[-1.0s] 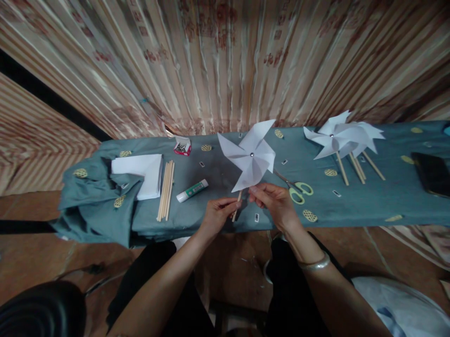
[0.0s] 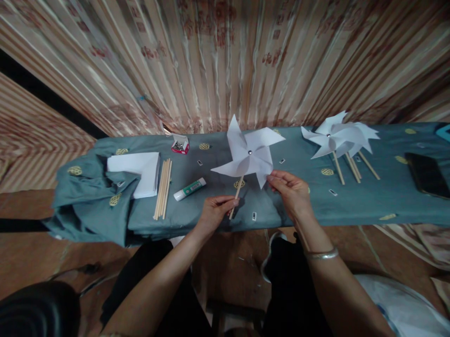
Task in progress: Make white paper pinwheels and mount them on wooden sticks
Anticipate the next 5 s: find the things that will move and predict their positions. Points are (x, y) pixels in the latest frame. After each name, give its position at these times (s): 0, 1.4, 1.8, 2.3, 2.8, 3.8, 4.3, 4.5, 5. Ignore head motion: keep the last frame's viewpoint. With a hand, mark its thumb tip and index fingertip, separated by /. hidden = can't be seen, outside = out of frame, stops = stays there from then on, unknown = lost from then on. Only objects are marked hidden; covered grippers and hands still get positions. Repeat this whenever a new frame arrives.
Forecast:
right hand: (266, 177)/(268, 173) (248, 184)/(250, 186) (267, 174)/(266, 180) (280, 168)/(285, 161) (275, 173)/(280, 166) (253, 184)/(255, 179) (247, 183)/(248, 183) (257, 178)/(256, 181) (283, 167)/(289, 159)

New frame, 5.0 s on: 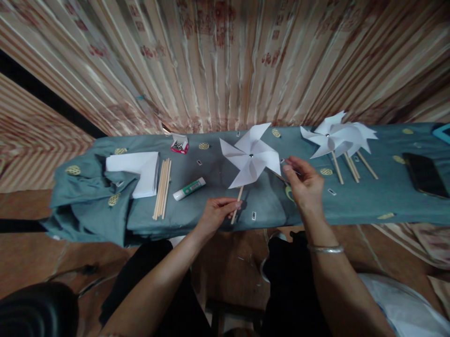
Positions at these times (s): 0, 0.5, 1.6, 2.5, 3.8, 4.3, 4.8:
white paper pinwheel on a wooden stick: (251, 157) (249, 156) (247, 155) (253, 158) (321, 113) (319, 135) (317, 138)
left hand: (245, 203)/(243, 203) (242, 203)/(241, 202) (242, 202)/(240, 201) (247, 204)/(245, 203) (264, 205)/(259, 205) (259, 205)/(257, 205) (259, 207)/(257, 206)
right hand: (283, 167)/(288, 159) (273, 169)/(278, 163) (254, 180)/(257, 174) (244, 183)/(247, 181) (296, 149)/(297, 152) (318, 162)/(320, 164) (321, 160)/(327, 163)

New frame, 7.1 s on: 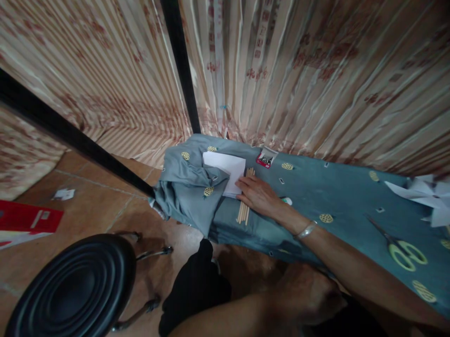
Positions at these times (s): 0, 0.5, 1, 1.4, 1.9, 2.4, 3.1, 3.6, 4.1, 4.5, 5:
square sheet of white paper: (229, 168) (230, 170) (235, 174) (287, 182) (338, 216) (341, 225) (320, 218) (312, 216) (316, 215) (317, 214) (320, 216)
left hand: (344, 308)/(338, 309) (344, 307)/(336, 305) (339, 295)/(331, 297) (331, 276)/(332, 279) (314, 240)/(315, 215) (331, 243)/(333, 239) (335, 262)/(335, 235) unknown
right hand: (238, 198)/(235, 189) (242, 192)/(240, 195) (245, 196)/(247, 202) (316, 189)/(308, 190) (368, 255)/(359, 242) (383, 257)/(378, 238) (334, 213)/(329, 209) (328, 210)/(323, 206) (328, 210)/(323, 205) (326, 215)/(328, 201) (344, 225)/(348, 209)

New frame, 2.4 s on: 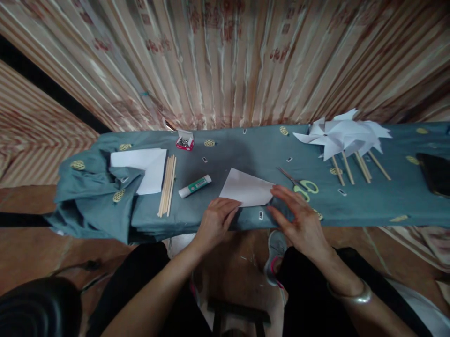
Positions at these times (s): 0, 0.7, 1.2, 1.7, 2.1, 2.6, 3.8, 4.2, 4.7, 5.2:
square sheet of white paper: (245, 190) (239, 188) (238, 187) (237, 186) (237, 185) (241, 186) (239, 185) (240, 185) stops
left hand: (238, 209)/(243, 205) (249, 223)/(247, 200) unknown
right hand: (270, 207)/(268, 191) (248, 180)/(248, 177) (245, 178)/(244, 175) (245, 178)/(244, 175) (242, 184)/(245, 170) (258, 187)/(261, 172) (270, 183)/(265, 171) (269, 183)/(265, 170) (272, 183)/(264, 172) (265, 187)/(263, 181)

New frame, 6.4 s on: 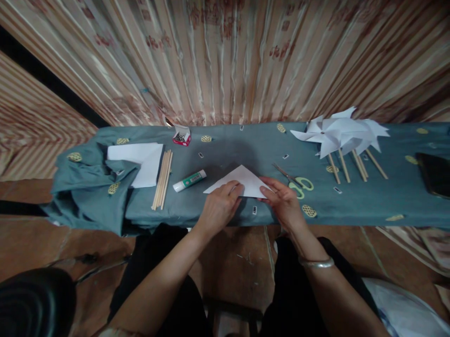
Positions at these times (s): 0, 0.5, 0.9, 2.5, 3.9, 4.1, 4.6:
square sheet of white paper: (242, 183) (248, 181) (232, 173) (252, 193) (246, 195) (243, 195) (240, 197)
left hand: (239, 197)/(244, 189) (232, 188)/(236, 185) (222, 180)/(221, 179) (238, 201)/(232, 172) (233, 208)/(238, 207) (230, 209)/(237, 208) (226, 214)/(236, 212)
right hand: (260, 187)/(258, 180) (264, 187)/(261, 175) (260, 185)/(258, 176) (261, 193)/(265, 171) (263, 196)/(257, 184) (268, 205)/(254, 187) (259, 212)/(249, 207)

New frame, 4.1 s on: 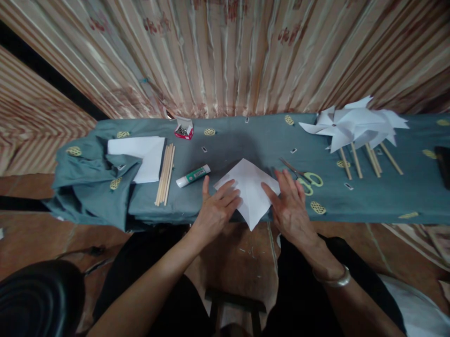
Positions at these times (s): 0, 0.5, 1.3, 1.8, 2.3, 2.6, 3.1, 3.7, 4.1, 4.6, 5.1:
square sheet of white paper: (249, 191) (245, 193) (244, 185) stops
left hand: (235, 205)/(243, 204) (231, 211)/(241, 208) (247, 216)/(251, 195) (248, 217)/(248, 191) unknown
right hand: (274, 201)/(260, 183) (266, 208)/(255, 203) (258, 184)/(257, 180) (257, 181)/(257, 175) (257, 181)/(257, 175) (257, 181)/(257, 174) (253, 185)/(256, 172) (265, 191)/(270, 173) (277, 192)/(278, 175) (281, 195)/(277, 176) (261, 194)/(264, 186)

